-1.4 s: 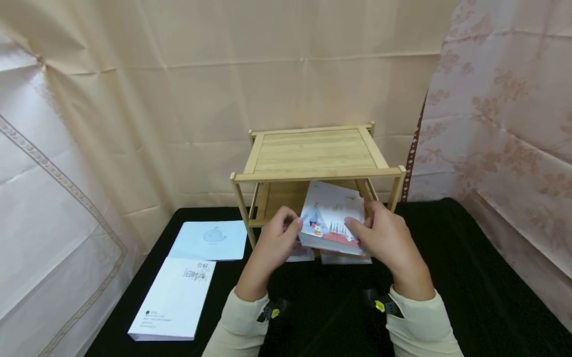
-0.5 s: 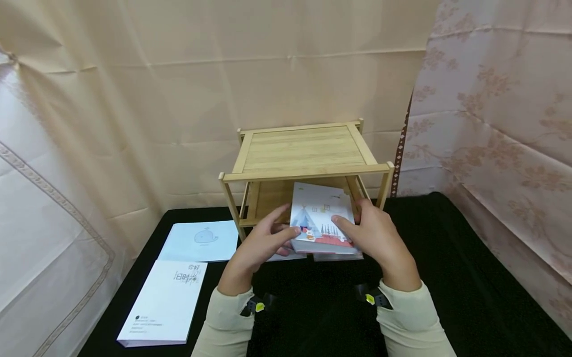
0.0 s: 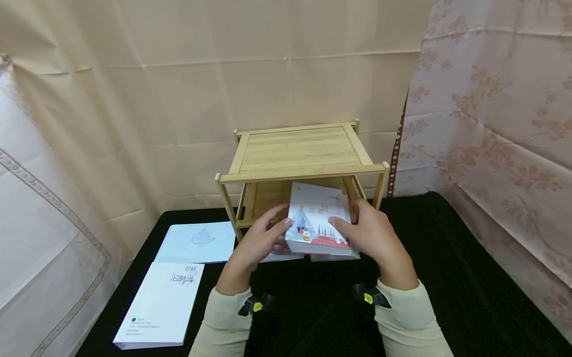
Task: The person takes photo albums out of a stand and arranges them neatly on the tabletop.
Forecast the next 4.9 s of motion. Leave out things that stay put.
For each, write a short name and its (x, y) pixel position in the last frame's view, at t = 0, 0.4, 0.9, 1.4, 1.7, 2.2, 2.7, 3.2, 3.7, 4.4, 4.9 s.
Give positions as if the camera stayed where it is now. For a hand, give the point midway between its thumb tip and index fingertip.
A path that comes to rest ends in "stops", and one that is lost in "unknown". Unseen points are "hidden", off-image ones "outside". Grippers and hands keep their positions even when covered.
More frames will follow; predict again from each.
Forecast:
stack of photo albums with blue tent cover: (319, 218) (321, 218) (316, 216) (302, 225) (293, 235) (279, 251) (264, 266) (246, 284) (234, 291) (223, 297) (223, 300)
left hand: (290, 212) (292, 214) (288, 215) (275, 227) (266, 236) (253, 252) (238, 266) (221, 280) (210, 289) (202, 298) (203, 302)
right hand: (341, 212) (342, 209) (337, 206) (324, 220) (317, 231) (304, 248) (290, 263) (272, 279) (260, 289) (250, 297) (246, 306)

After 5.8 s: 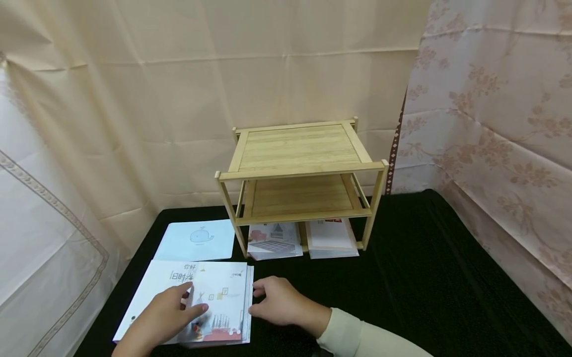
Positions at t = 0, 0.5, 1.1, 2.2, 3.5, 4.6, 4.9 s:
left hand: (203, 297) (218, 271) (238, 244) (258, 237) (268, 245) (259, 242) (257, 240)
right hand: (251, 301) (258, 284) (270, 258) (290, 240) (285, 250) (291, 245) (293, 243)

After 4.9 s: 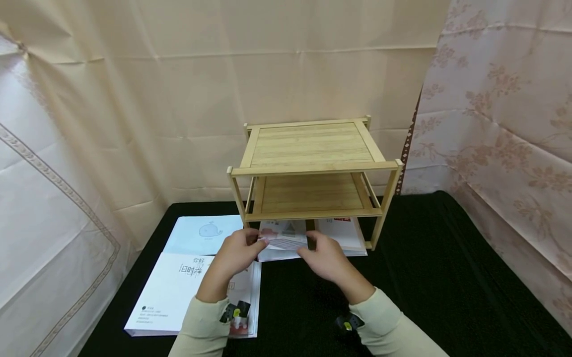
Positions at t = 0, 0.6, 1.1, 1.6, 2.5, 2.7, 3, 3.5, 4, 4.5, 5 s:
stack of photo albums with pink sofa cover: (283, 237) (282, 240) (283, 242) (284, 241) (286, 244) (287, 244) (290, 247) (290, 257) (291, 282) (292, 292) (292, 293)
left hand: (266, 237) (261, 235) (260, 234) (261, 236) (264, 239) (264, 243) (267, 249) (266, 261) (269, 281) (270, 294) (271, 295)
right hand: (302, 240) (304, 239) (302, 240) (304, 239) (305, 241) (307, 242) (310, 248) (312, 264) (314, 290) (315, 302) (315, 303)

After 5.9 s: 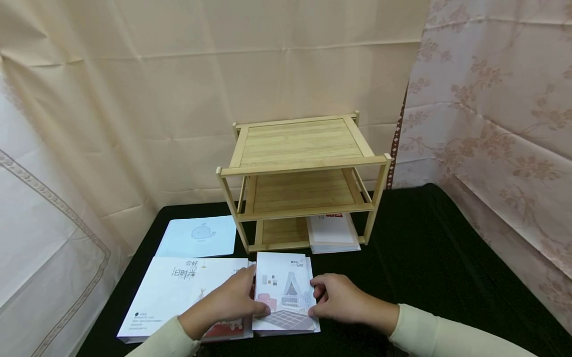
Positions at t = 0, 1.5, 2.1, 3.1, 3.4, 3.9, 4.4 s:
left hand: (270, 291) (298, 232) (309, 228) (314, 233) (317, 238) (320, 238) (309, 233)
right hand: (310, 300) (328, 236) (342, 228) stops

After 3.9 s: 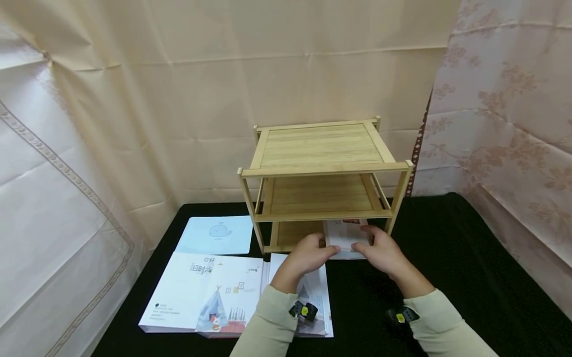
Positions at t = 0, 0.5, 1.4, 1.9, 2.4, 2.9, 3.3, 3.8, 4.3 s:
stack of photo albums with red characters cover: (347, 237) (347, 239) (348, 243) (347, 245) (351, 248) (356, 260) (361, 274) (363, 287) (361, 293)
left hand: (336, 242) (325, 237) (328, 239) (327, 238) (331, 245) (337, 263) (341, 278) (341, 296) (340, 301)
right hand: (358, 236) (362, 235) (363, 233) (362, 234) (363, 238) (369, 250) (375, 261) (376, 277) (376, 285)

